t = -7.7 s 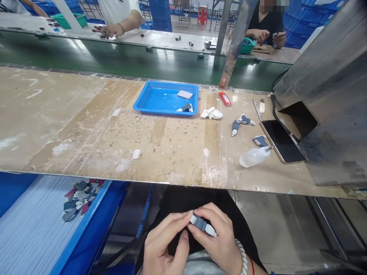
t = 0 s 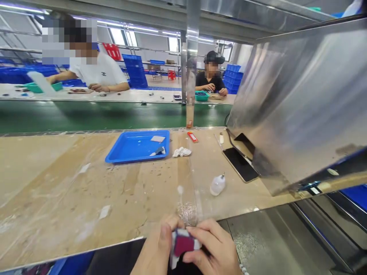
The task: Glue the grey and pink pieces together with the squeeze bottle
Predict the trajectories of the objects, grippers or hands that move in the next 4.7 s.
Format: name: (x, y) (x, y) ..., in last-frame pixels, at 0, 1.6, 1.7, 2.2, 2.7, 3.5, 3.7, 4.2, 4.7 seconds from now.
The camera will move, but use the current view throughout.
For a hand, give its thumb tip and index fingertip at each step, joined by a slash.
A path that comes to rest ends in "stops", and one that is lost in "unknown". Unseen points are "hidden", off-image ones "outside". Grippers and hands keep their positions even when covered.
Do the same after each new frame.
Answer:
translucent squeeze bottle: (218, 185) (218, 185) (218, 185) (220, 184) (231, 187) (221, 197) (216, 199) (209, 199) (225, 194)
grey, white and pink piece: (183, 245) (192, 221) (185, 216) (178, 210) (180, 201) (183, 208) stops
left hand: (163, 219)/(177, 240) (183, 220)/(189, 211) (177, 213)/(182, 205) (182, 213)/(179, 204) (175, 210)/(179, 204) (175, 219)/(183, 214) (173, 224)/(183, 216) (176, 221)/(183, 215) (178, 224)/(185, 217)
right hand: (187, 261)/(186, 233) (189, 239)/(191, 212) (201, 241)/(204, 210) (212, 189)/(217, 177) (229, 194)/(232, 180) (220, 195)/(219, 194) (214, 198)/(215, 196) (206, 200)/(208, 196) (231, 189)/(222, 191)

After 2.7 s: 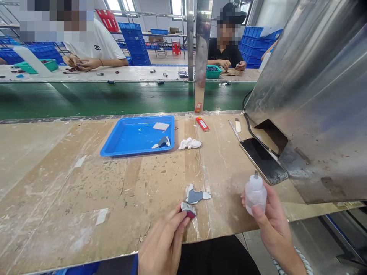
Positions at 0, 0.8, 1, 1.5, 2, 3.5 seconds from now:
translucent squeeze bottle: (256, 196) (249, 221) (241, 224) (230, 221) (253, 214) (232, 217)
grey, white and pink piece: (188, 211) (192, 218) (192, 219) (193, 219) (191, 221) (193, 214)
left hand: (182, 223)/(187, 215) (182, 231)/(193, 229) (180, 236)/(193, 230) (184, 233)/(193, 229) (185, 240)/(195, 233) (187, 222)/(193, 221)
right hand: (252, 205)/(255, 184) (246, 217)/(243, 211) (239, 223)/(237, 214) (226, 224)/(226, 213) (263, 208)/(246, 205) (224, 224)/(225, 208)

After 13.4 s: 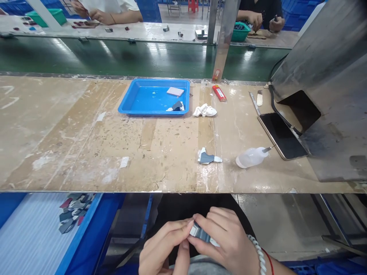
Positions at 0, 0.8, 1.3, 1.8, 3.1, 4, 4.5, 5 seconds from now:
translucent squeeze bottle: (252, 157) (252, 157) (252, 157) (252, 157) (252, 157) (249, 159) (255, 161) (264, 156)
grey, white and pink piece: (202, 235) (122, 269) hidden hidden hidden hidden hidden hidden
grey, white and pink piece: (208, 158) (208, 158) (208, 158) (193, 167) (198, 197) (194, 168) (199, 167) (202, 169)
left hand: (180, 238)/(194, 228) (130, 270)/(131, 245) unknown
right hand: (190, 238)/(191, 222) outside/(130, 258) unknown

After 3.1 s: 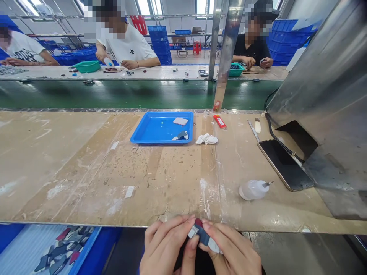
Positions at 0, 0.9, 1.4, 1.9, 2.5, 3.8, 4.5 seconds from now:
translucent squeeze bottle: (253, 189) (253, 191) (259, 196) (266, 197) (252, 204) (268, 209) (264, 210)
grey, white and pink piece: (202, 235) (198, 200) (204, 197) (206, 200) (207, 201) (214, 210) (213, 205)
right hand: (210, 234)/(202, 227) (243, 198)/(250, 187) (262, 202)/(259, 189) (274, 197)/(257, 190) (255, 215)/(240, 197) (275, 206)/(257, 198) (258, 207)/(247, 202)

